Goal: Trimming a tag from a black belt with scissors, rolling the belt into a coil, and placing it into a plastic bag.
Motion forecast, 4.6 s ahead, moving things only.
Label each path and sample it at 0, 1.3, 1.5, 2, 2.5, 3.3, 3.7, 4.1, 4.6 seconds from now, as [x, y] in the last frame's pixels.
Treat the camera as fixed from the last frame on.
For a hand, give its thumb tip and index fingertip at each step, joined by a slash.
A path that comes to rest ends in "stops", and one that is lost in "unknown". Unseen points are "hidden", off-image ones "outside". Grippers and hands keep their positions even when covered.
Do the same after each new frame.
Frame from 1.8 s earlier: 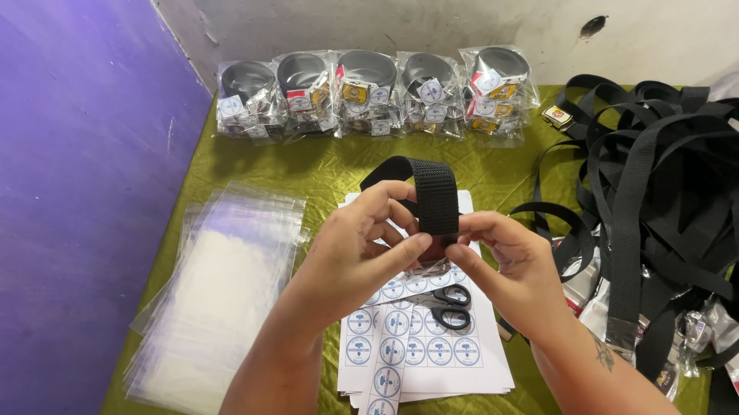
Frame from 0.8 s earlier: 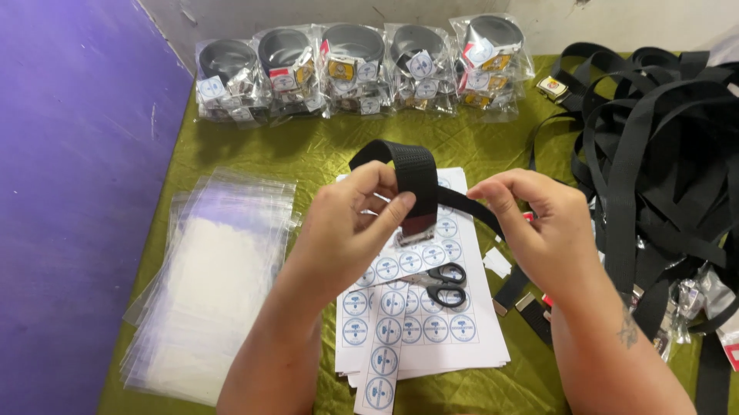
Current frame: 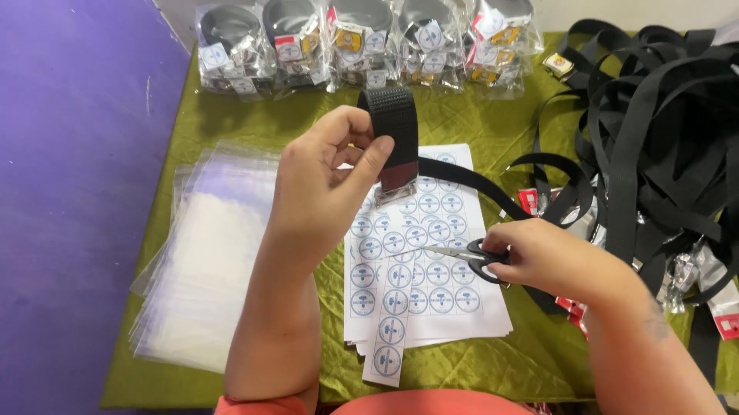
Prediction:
black belt with red buckle: [394, 121] [444, 136] [434, 125] [403, 99] [416, 105] [415, 105] [426, 109] stops
black-handled scissors: [473, 257] [525, 139] [521, 137] [455, 179] [452, 182] [455, 179] [460, 172] [462, 169] [487, 155]
left hand: [389, 144]/[381, 145] [453, 171]/[455, 162] [445, 155]/[444, 144] [411, 127]/[411, 118] [424, 133]/[426, 124] [426, 128]/[425, 120] [435, 134]/[434, 132] [438, 136]/[437, 131] [434, 130]/[432, 128]
right hand: [494, 270]/[493, 264] [469, 166]/[500, 151] [466, 166]/[489, 147] [427, 217]/[461, 187] [429, 212]/[466, 199] [446, 202]/[451, 198] [437, 200]/[469, 195] [444, 194]/[465, 194] [459, 174]/[468, 169]

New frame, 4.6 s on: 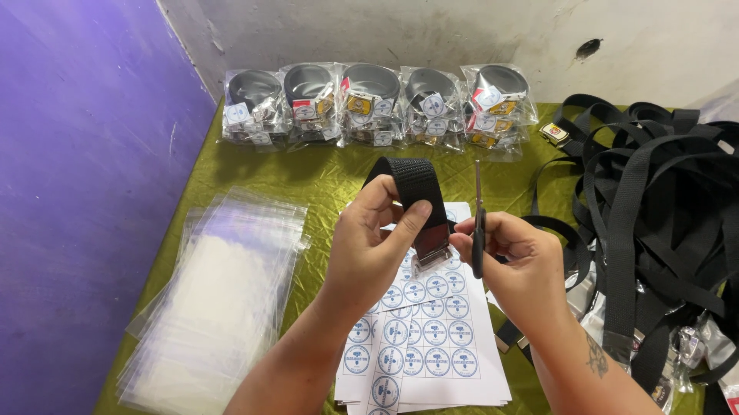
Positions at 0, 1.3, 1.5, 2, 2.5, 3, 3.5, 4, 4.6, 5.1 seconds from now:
black belt with red buckle: [417, 184] [407, 181] [407, 180] [417, 183] [427, 185] [435, 193] [427, 186] [396, 180] [401, 181] [413, 183]
black-handled scissors: [478, 226] [455, 245] [457, 244] [458, 241] [462, 242] [483, 235] [473, 246] [450, 247] [456, 248] [487, 234]
left hand: [426, 204]/[426, 201] [418, 207]/[411, 188] [418, 206]/[411, 188] [428, 212]/[421, 195] [434, 218]/[428, 202] [442, 225]/[437, 203] [438, 216]/[435, 174] [415, 210]/[397, 172] [420, 213]/[402, 174] [432, 216]/[415, 179]
right hand: [453, 241]/[461, 236] [433, 270]/[466, 268] [437, 268]/[466, 269] [434, 271]/[466, 261] [433, 271]/[474, 263] [454, 254]/[466, 243] [445, 263]/[460, 261] [424, 288]/[464, 267] [438, 274]/[477, 275] [455, 251]/[456, 236]

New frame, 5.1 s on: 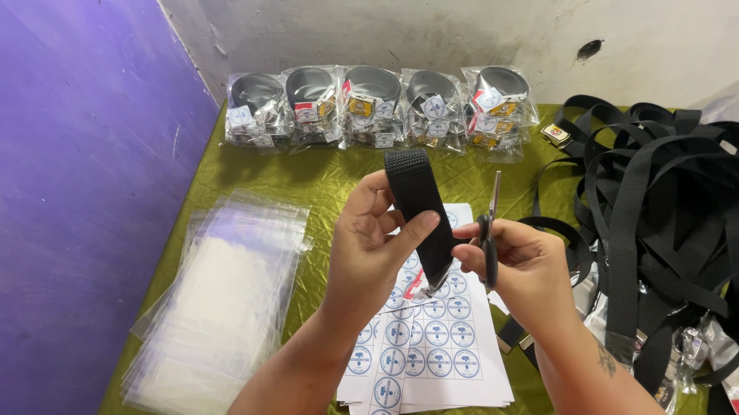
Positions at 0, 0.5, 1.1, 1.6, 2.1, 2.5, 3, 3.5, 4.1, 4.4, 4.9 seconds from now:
black belt with red buckle: [413, 184] [403, 180] [418, 186] [421, 188] [396, 171] [397, 175] [406, 179] [412, 181] [415, 181] [427, 184] [432, 186]
black-handled scissors: [488, 235] [465, 241] [455, 247] [459, 247] [455, 250] [447, 249] [450, 252] [472, 244] [464, 241] [451, 250] [456, 248]
left hand: [433, 217]/[416, 180] [414, 206]/[406, 184] [429, 216]/[418, 192] [432, 217]/[422, 194] [402, 200]/[394, 166] [408, 202]/[397, 177] [414, 209]/[402, 183] [420, 209]/[408, 182] [414, 205]/[403, 184] [424, 213]/[414, 196] [429, 216]/[418, 201]
right hand: [456, 252]/[457, 237] [441, 254]/[457, 263] [427, 276]/[466, 270] [433, 271]/[464, 277] [432, 267]/[446, 270] [414, 285]/[458, 269] [422, 283]/[461, 277] [440, 264]/[448, 245] [436, 255]/[448, 247] [418, 278]/[455, 262] [425, 273]/[453, 256]

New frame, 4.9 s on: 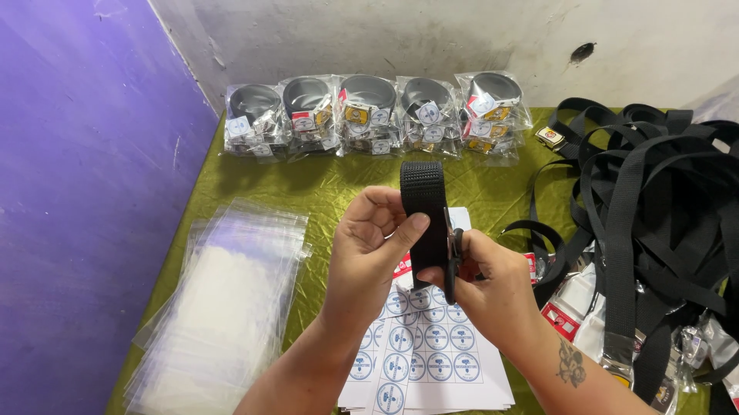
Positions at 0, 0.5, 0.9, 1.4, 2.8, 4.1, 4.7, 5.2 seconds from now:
black belt with red buckle: [424, 191] [424, 194] [424, 194] [425, 196] [436, 198] [436, 196] [401, 191] [390, 182]
black-handled scissors: [451, 251] [453, 249] [481, 240] [472, 248] [471, 244] [520, 221] [492, 230] [485, 229]
left hand: [422, 221]/[410, 206] [422, 220]/[406, 214] [422, 213]/[411, 200] [399, 200]/[415, 181] [430, 213]/[432, 181] [438, 234]/[438, 240] [374, 189]/[389, 206] [349, 179]/[363, 188]
right hand: [421, 277]/[448, 259] [424, 273]/[457, 272] [445, 254]/[453, 244] [439, 270]/[449, 263] [434, 262]/[444, 254] [467, 237]/[476, 215] [455, 247]/[464, 224] [455, 248]/[460, 228]

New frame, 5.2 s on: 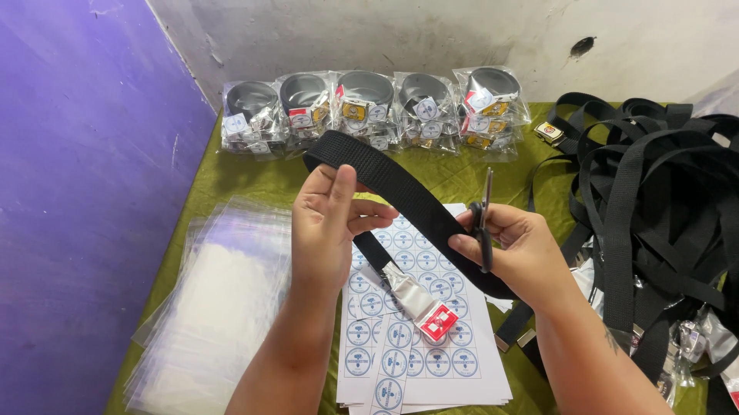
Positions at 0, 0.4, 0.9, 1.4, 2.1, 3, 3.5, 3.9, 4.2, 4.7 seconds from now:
black belt with red buckle: [387, 179] [394, 177] [398, 178] [404, 175] [404, 176] [413, 177] [417, 179] [416, 172] [410, 166] [371, 160]
black-handled scissors: [483, 225] [467, 224] [461, 224] [478, 226] [459, 235] [463, 227] [477, 225] [488, 231] stops
left hand: [345, 175]/[360, 184] [402, 205]/[390, 200] [422, 221]/[408, 218] [411, 216]/[391, 187] [413, 217]/[407, 194] [421, 221]/[417, 196] [424, 223]/[422, 203] [418, 220]/[403, 183] [423, 224]/[421, 212] [385, 195]/[391, 192]
right hand: [452, 244]/[458, 224] [441, 246]/[476, 216] [467, 260]/[474, 225] [451, 260]/[471, 233] [473, 271]/[483, 260] [439, 265]/[471, 244] [460, 252]/[466, 249] [458, 250]/[467, 242] [460, 252]/[466, 244] [457, 255]/[461, 245]

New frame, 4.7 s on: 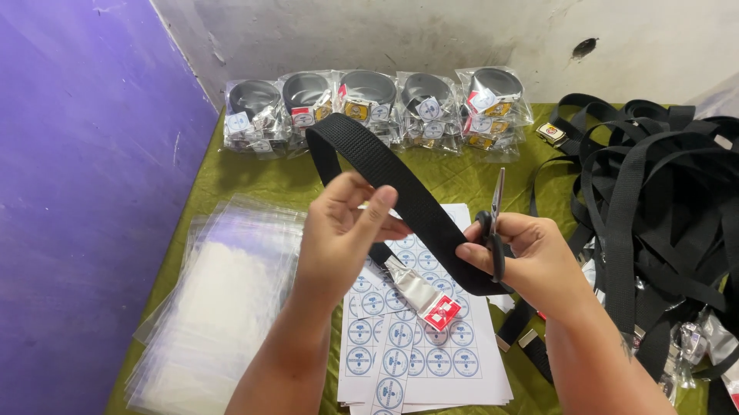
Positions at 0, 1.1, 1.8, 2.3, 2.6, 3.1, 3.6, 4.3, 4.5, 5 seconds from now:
black belt with red buckle: [375, 159] [375, 164] [387, 159] [394, 162] [393, 162] [401, 171] [366, 157] [369, 156] [382, 163] [382, 142]
black-handled scissors: [492, 229] [501, 226] [463, 235] [463, 236] [469, 239] [490, 232] stops
left hand: [389, 194]/[395, 191] [408, 201]/[412, 213] [408, 210]/[413, 204] [426, 212]/[428, 215] [416, 209]/[420, 204] [438, 227]/[433, 223] [372, 184]/[380, 184] [409, 203]/[402, 186] [446, 251]/[434, 212] [435, 242]/[413, 181]
right hand: [460, 255]/[464, 245] [466, 252]/[473, 240] [435, 271]/[466, 243] [436, 262]/[469, 253] [441, 260]/[460, 258] [459, 259]/[464, 250] [464, 254]/[469, 243] stops

